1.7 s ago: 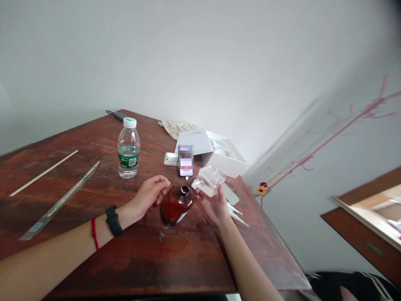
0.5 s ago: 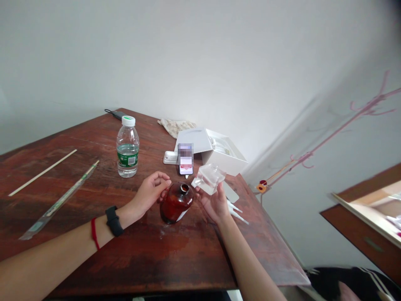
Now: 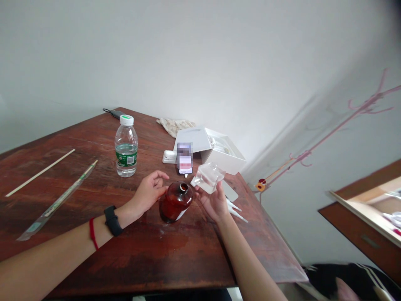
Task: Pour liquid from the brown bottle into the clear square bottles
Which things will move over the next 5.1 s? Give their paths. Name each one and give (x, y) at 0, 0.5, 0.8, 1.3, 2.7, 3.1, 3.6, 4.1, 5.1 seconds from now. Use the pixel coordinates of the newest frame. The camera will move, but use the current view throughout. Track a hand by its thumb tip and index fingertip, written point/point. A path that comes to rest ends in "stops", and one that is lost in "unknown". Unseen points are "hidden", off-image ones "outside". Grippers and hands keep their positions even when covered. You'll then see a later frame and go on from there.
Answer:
brown bottle: (175, 202) (175, 202) (175, 202) (175, 202) (175, 202) (175, 202) (176, 199) (176, 199) (175, 186)
left hand: (172, 188)/(168, 181) (170, 188)/(167, 183) (171, 191)/(168, 184) (160, 189)/(163, 182) (165, 178)/(179, 179) (177, 207)/(182, 183) (181, 221)/(183, 185) (180, 224)/(182, 185) (182, 203)/(178, 176)

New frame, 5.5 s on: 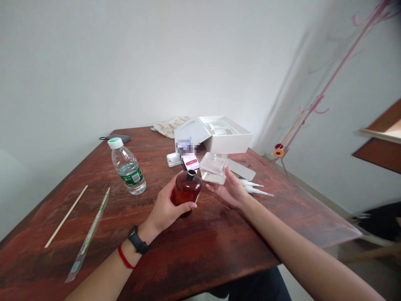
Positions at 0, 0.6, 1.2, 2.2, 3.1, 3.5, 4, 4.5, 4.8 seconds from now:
left hand: (198, 204)/(186, 176) (192, 194)/(182, 176) (192, 194)/(182, 176) (190, 192)/(178, 172) (191, 195)/(179, 175) (192, 195)/(180, 176) stops
right hand: (224, 167)/(209, 165) (219, 175)/(211, 163) (219, 177)/(213, 159) (217, 179)/(214, 159) (216, 179)/(215, 155) (217, 179)/(219, 159) stops

